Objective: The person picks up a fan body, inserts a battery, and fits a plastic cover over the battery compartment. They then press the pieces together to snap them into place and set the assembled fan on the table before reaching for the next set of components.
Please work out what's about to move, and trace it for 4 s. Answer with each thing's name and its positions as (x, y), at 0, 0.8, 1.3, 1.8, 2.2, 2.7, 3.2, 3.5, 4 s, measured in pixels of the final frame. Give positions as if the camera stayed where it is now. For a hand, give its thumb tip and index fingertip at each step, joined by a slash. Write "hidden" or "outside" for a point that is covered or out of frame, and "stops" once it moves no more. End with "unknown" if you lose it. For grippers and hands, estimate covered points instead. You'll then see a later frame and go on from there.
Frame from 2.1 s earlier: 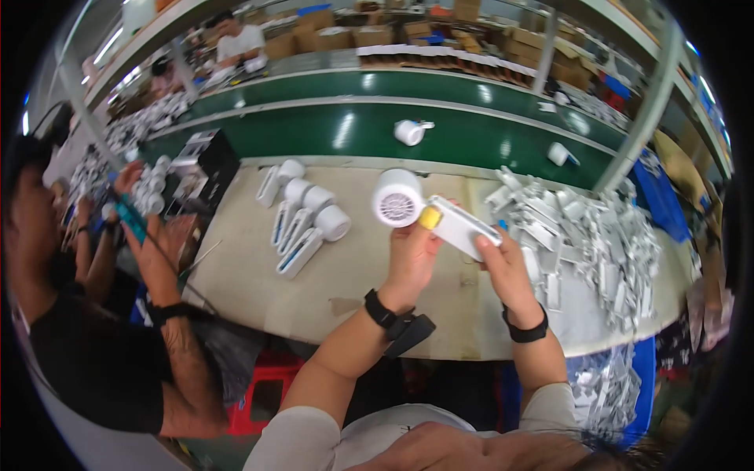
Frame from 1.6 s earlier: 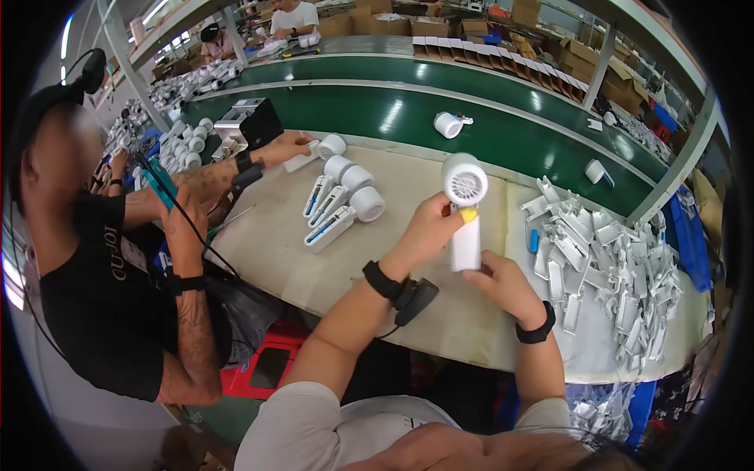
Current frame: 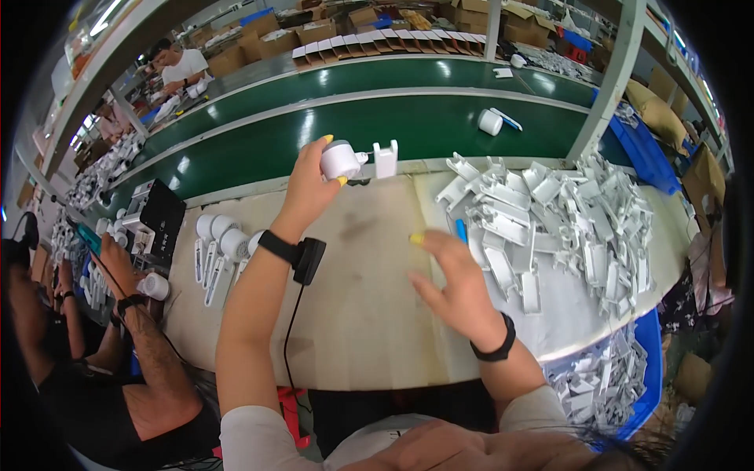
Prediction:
white handheld fan: (357, 159) (443, 278) (424, 294) (378, 295) (368, 299) (355, 300) (368, 320) (381, 323) (350, 290)
left hand: (337, 178)/(329, 141) (394, 254)/(411, 246) (395, 263)/(426, 263) (356, 249)/(387, 249) (381, 271)/(389, 264) (392, 277)/(392, 270) (414, 296)/(410, 282) (408, 285)/(419, 281) (380, 259)/(395, 245)
right hand: (418, 279)/(421, 247) (451, 234)/(447, 195) (438, 241)/(437, 204) (428, 264)/(441, 214) (442, 273)/(443, 215) (444, 277)/(439, 214) (433, 275)/(412, 231) (457, 256)/(454, 234) (490, 269)/(500, 229)

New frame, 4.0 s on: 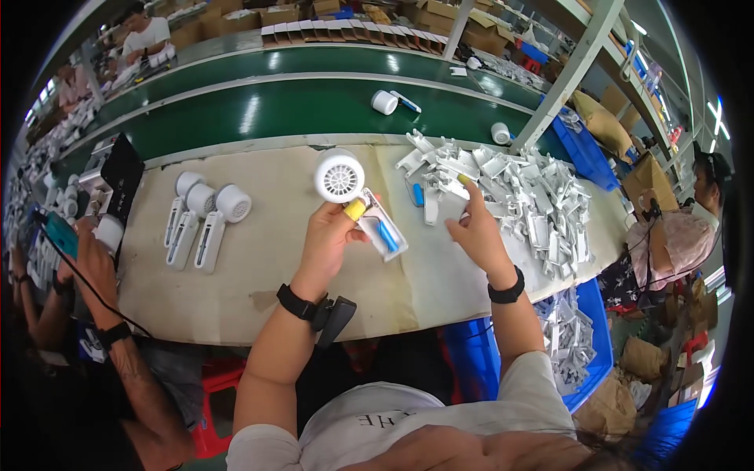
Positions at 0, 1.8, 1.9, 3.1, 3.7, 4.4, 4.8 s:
white handheld fan: (358, 201) (334, 196) (333, 196) (298, 201) hidden hidden (245, 225)
white handheld fan: (392, 102) (392, 102) (392, 102) (392, 102) (350, 85) (373, 115) (431, 221)
white plastic battery cover: hidden (356, 206) (355, 206) hidden hidden hidden (234, 249)
left hand: (358, 203)/(368, 194) (345, 204)/(348, 193) (343, 203)/(347, 192) (292, 216)/(280, 198) (334, 121)/(331, 103) (329, 134)/(322, 104) (378, 196)/(371, 167)
right hand: (448, 224)/(456, 191) (357, 216)/(357, 175) (355, 215)/(355, 175) (360, 260)/(357, 241) (354, 310)/(346, 286) (386, 226)/(398, 182) (400, 218)/(388, 176)

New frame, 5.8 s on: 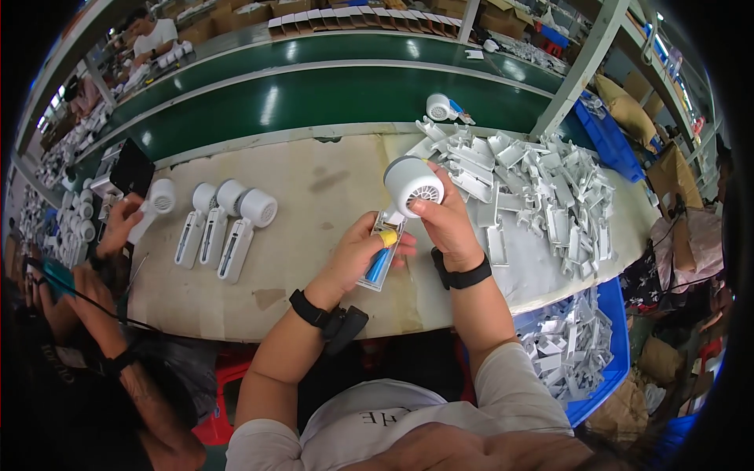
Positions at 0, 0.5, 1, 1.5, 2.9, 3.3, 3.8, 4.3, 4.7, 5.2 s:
white handheld fan: (397, 217) (386, 221) (369, 220) (359, 223) (384, 226) (368, 216) (369, 210) (337, 217) (304, 195) (296, 200)
white plastic battery cover: (496, 245) (496, 245) (496, 245) hidden (492, 240) (493, 240) (392, 223) (333, 205) (332, 213) (339, 215)
left hand: (391, 232)/(401, 224) (384, 231)/(389, 223) (376, 231)/(378, 223) (387, 239)/(380, 225) (375, 218)/(382, 205) (367, 214)/(375, 202) (355, 213)/(358, 198) (292, 194)/(307, 174) (293, 202)/(303, 181) (311, 194)/(319, 180)
right hand: (416, 203)/(414, 163) (407, 216)/(413, 165) (387, 213)/(407, 165) (379, 215)/(384, 157) (491, 246)/(505, 222) (488, 249)/(499, 220) (385, 242)/(391, 199) (353, 230)/(357, 211) (349, 230)/(366, 224) (353, 244)/(364, 240)

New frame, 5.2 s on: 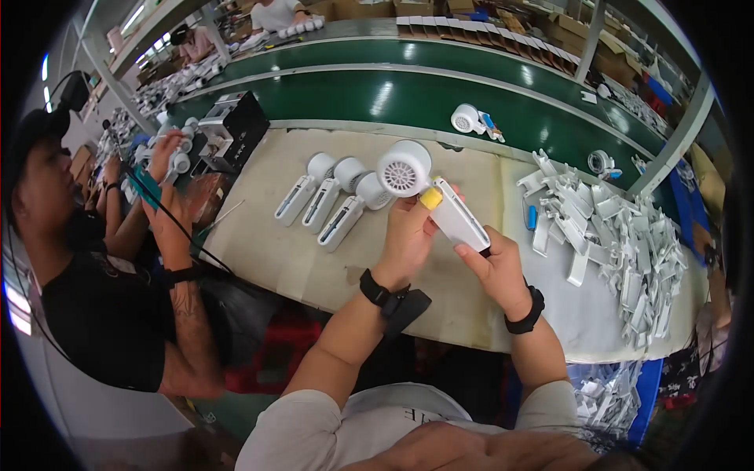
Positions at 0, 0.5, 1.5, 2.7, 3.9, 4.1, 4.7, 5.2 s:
white handheld fan: (430, 192) (380, 200) (307, 164) stops
white handheld fan: (476, 121) (476, 121) (450, 114) (491, 201) (489, 229) (486, 230) (488, 224) (485, 230)
white plastic battery cover: (457, 218) (393, 202) (301, 182) stops
left hand: (434, 192)/(443, 181) (369, 208)/(369, 190) (455, 117)/(462, 111) (447, 204)/(446, 175) (473, 231)/(476, 231) (473, 234)/(475, 233) (479, 234)/(479, 233) (482, 250)/(478, 236)
right hand: (458, 249)/(467, 249) (450, 279)/(452, 258) (447, 290)/(453, 267) (519, 218)/(503, 203) (517, 250)/(526, 194) (515, 251)/(523, 196) (525, 244)/(532, 188) (518, 242)/(509, 196)

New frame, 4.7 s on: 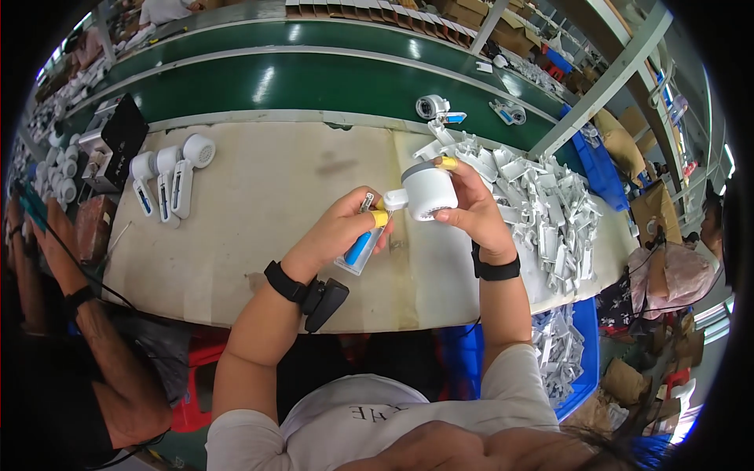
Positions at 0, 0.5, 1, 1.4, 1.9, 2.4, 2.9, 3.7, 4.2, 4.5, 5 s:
white handheld fan: (395, 206) (391, 212) (400, 220) (351, 175) (352, 179) (370, 185) (354, 182) (350, 182) (326, 177) (322, 176) (314, 166)
white plastic battery cover: hidden hidden hidden hidden hidden hidden (487, 187) (380, 196) (370, 192) (369, 193) (317, 205)
left hand: (383, 216)/(382, 215) (388, 231)/(381, 218) (395, 241)/(391, 228) (353, 177)/(365, 168) (353, 182)/(358, 166) (363, 192)/(368, 174) (349, 186)/(357, 172) (343, 185)/(350, 169) (332, 179)/(333, 160) (329, 180)/(332, 159) (307, 172)/(301, 161)
right hand: (436, 220)/(438, 161) (430, 219)/(413, 172) (424, 224)/(405, 182) (385, 220)/(398, 198) (372, 212)/(382, 198) (400, 205)/(407, 200) (489, 206)/(489, 183) (380, 221)/(387, 178) (376, 206)/(381, 180) (381, 205)/(382, 213) (356, 251)/(360, 233)

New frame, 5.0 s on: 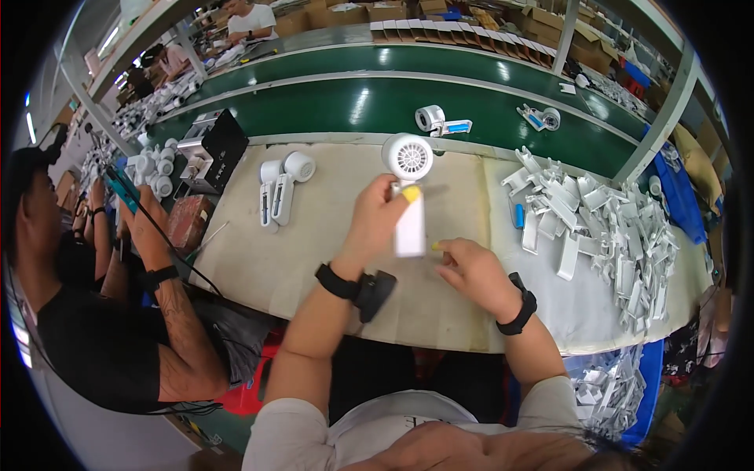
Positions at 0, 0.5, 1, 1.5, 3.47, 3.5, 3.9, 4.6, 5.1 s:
white handheld fan: (408, 188) (309, 192) stops
white handheld fan: (441, 122) (441, 122) (431, 115) (502, 183) (472, 241) (475, 242) (476, 245) (447, 214) (446, 212)
white plastic battery cover: (409, 224) (347, 218) (301, 215) stops
white plastic battery cover: (530, 232) (530, 232) (530, 232) hidden hidden hidden hidden (517, 261) (503, 240)
left hand: (401, 193)/(397, 183) (386, 165)/(386, 153) (440, 116)/(439, 111) (463, 132)/(457, 129) (467, 257)/(465, 248) (468, 260)/(467, 250) (471, 257)/(473, 255) (450, 217)/(462, 208) (440, 215)/(449, 205)
right hand: (441, 270)/(447, 254) (438, 300)/(436, 275) (453, 287)/(458, 259) (510, 220)/(506, 179) (501, 237)/(495, 194) (501, 237)/(495, 196) (499, 232)/(489, 203) (532, 258)/(529, 241) (497, 259)/(509, 224)

